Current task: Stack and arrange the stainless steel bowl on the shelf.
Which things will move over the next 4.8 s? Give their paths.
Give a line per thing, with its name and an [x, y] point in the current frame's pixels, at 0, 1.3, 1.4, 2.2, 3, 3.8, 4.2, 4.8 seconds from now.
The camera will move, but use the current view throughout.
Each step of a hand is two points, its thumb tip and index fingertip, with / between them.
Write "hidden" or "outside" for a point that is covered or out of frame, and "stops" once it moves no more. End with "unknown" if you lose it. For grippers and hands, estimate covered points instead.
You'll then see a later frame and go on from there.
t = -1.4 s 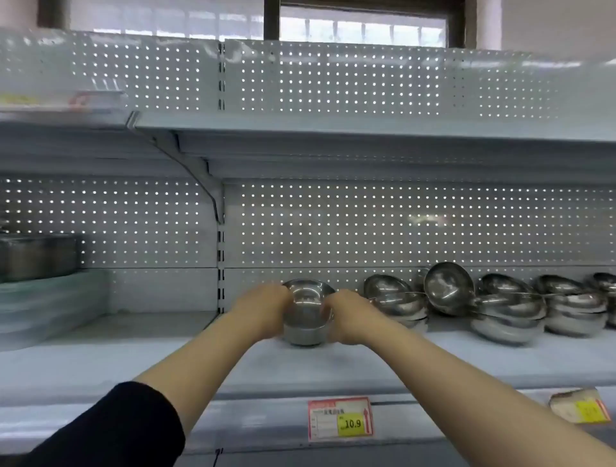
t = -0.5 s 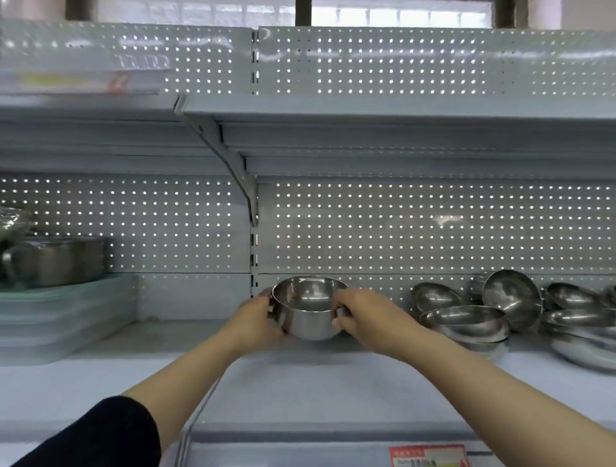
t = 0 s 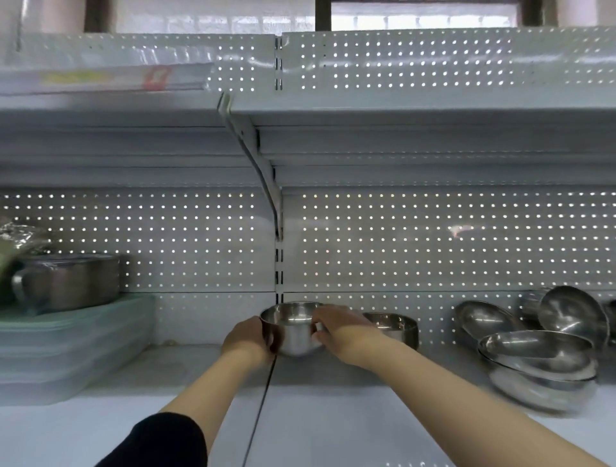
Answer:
deep stainless steel bowl: [294, 328] [315, 343] [319, 342] [306, 339] stops
deep stainless steel bowl: [393, 329] [386, 338] [385, 339] [301, 394] [291, 390] stops
stack of two steel bowls: [538, 369] [538, 369] [538, 369] [538, 369] [547, 373] [562, 373] [571, 372] [479, 302]
left hand: [271, 351]/[267, 337] [302, 343]/[299, 311] [320, 348]/[312, 305] [272, 411]/[282, 357] [492, 391]/[464, 330] [525, 403]/[503, 367] [530, 403]/[508, 374] [431, 326]/[426, 315]
right hand: [316, 327]/[313, 322] [405, 343]/[404, 343] [410, 349]/[407, 347] [322, 403]/[325, 403] [573, 350]/[544, 322] [582, 377]/[589, 381] [596, 399]/[586, 377] [461, 317]/[460, 307]

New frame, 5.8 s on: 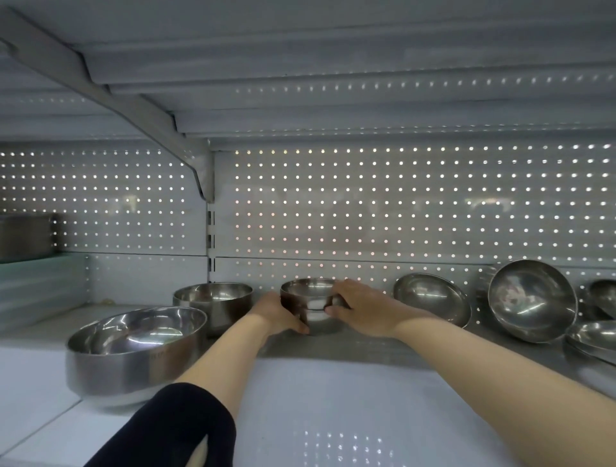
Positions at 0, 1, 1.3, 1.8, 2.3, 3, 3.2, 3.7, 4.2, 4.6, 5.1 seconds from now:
shallow stainless steel bowl: [432, 299] [427, 305] [428, 306] [417, 310] [371, 287] [291, 349] [289, 354] stops
stack of two steel bowls: [593, 354] [593, 354] [593, 354] [593, 354] [593, 354] [593, 354] [593, 354] [593, 354] [593, 354] [593, 354] outside
left hand: [309, 335]/[300, 320] [349, 309]/[351, 275] [363, 326]/[368, 291] [369, 343]/[363, 304] [371, 318]/[356, 294] [272, 383]/[268, 361] [272, 395]/[271, 359] [271, 403]/[271, 369] [290, 376]/[252, 283] [474, 377]/[437, 287] outside/[568, 321]
right hand: [326, 305]/[330, 302] [458, 334]/[433, 318] [458, 333]/[435, 326] [439, 320]/[440, 329] [414, 292]/[402, 300] [331, 342]/[325, 349] [327, 355]/[320, 358] [331, 367]/[321, 366] [367, 329]/[355, 316] outside/[615, 290] outside

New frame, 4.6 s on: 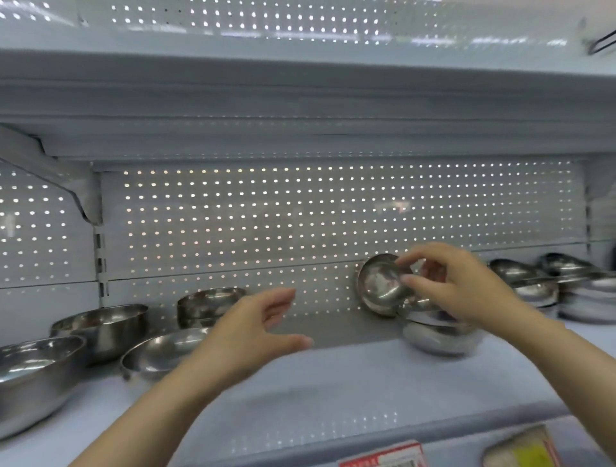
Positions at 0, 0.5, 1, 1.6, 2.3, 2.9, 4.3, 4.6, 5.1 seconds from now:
stack of two steel bowls: [441, 328] [459, 320] [456, 320] [452, 320] [449, 320] [388, 285] [322, 300] stops
left hand: [310, 347]/[295, 284] [427, 332]/[396, 297] [416, 342]/[415, 312] [415, 345]/[408, 322] [411, 345]/[409, 324] [351, 304]/[352, 284] [334, 291]/[308, 252] [368, 306]/[355, 282] [356, 308]/[357, 292]
right hand: [401, 281]/[396, 271] [468, 309]/[463, 302] [461, 321]/[467, 318] [458, 326]/[476, 323] [465, 330]/[467, 320] [402, 296]/[400, 280] [386, 269]/[385, 260] [411, 288]/[403, 278] [413, 288]/[400, 278]

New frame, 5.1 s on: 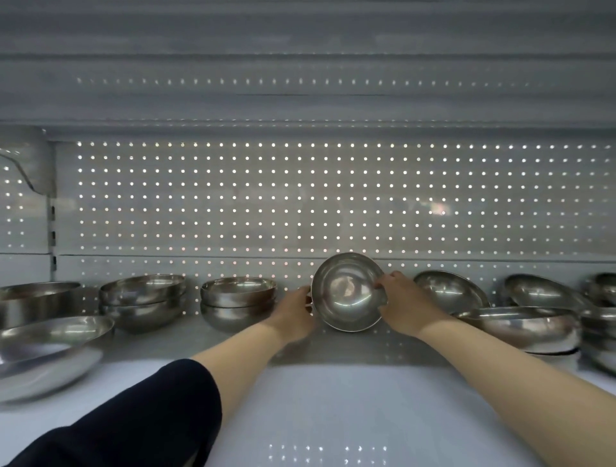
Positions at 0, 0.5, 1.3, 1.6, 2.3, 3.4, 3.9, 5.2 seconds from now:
deep stainless steel bowl: [348, 292] [348, 296] [346, 296] [346, 295] [343, 297] [193, 343] [166, 361] [163, 364]
stack of two steel bowls: [527, 334] [527, 334] [527, 334] [527, 334] [527, 334] [527, 334] [527, 334] [513, 347]
left hand: [308, 315]/[318, 296] [297, 314]/[313, 291] [306, 321]/[312, 290] [314, 322]/[314, 291] [322, 327]/[309, 298] [136, 402]/[140, 368] [88, 422]/[104, 380] [467, 367]/[451, 337]
right hand: [386, 299]/[374, 284] [390, 293]/[376, 292] [388, 291]/[373, 288] [386, 290]/[372, 289] [380, 295]/[365, 276] [214, 370]/[254, 338] [175, 396]/[229, 355] [528, 349]/[553, 359]

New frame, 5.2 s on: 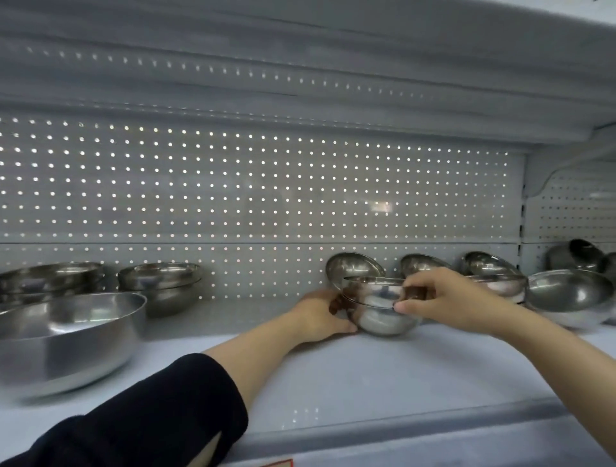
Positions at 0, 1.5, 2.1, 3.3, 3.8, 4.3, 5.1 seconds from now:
stack of two steel bowls: [383, 306] [264, 267] [251, 285] [244, 285] stops
shallow stainless steel bowl: [353, 270] [353, 270] [353, 270] [353, 277] [354, 278] [352, 279] [337, 281]
left hand: [357, 326]/[350, 305] [242, 285]/[238, 279] [232, 298]/[225, 294] [327, 284]/[321, 263] [324, 301]/[324, 282] [320, 302]/[317, 282] [322, 282]/[310, 284]
right hand: [393, 306]/[408, 312] [275, 282]/[284, 272] [258, 298]/[268, 285] [362, 285]/[350, 265] [369, 292]/[357, 280] [383, 295]/[366, 298] [364, 271]/[352, 279]

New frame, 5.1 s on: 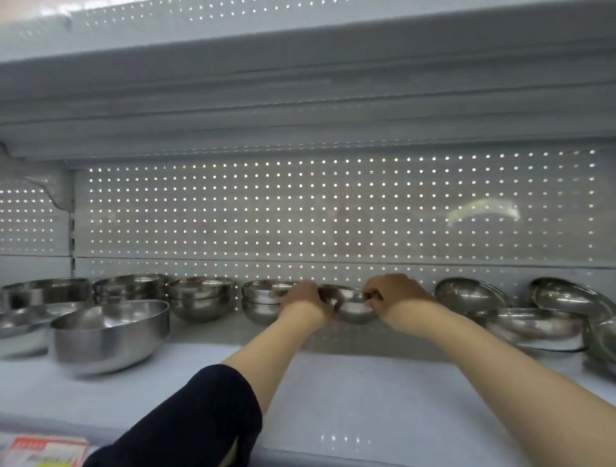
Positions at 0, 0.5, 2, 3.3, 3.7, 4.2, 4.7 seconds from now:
shallow stainless steel bowl: [349, 303] [228, 340] stops
stack of two steel bowls: [537, 336] [537, 336] [507, 337] [498, 338] [500, 336] [394, 279] [359, 304]
left hand: [334, 303]/[323, 304] [209, 347]/[199, 330] [505, 368]/[491, 347] [494, 372]/[478, 347] [500, 371]/[488, 345] [374, 300]/[370, 287] [334, 308]/[331, 307]
right hand: [375, 294]/[362, 302] [249, 327]/[243, 337] [539, 351]/[576, 363] [528, 327]/[544, 349] [547, 368]/[559, 359] [415, 295]/[427, 287] [374, 318]/[383, 312]

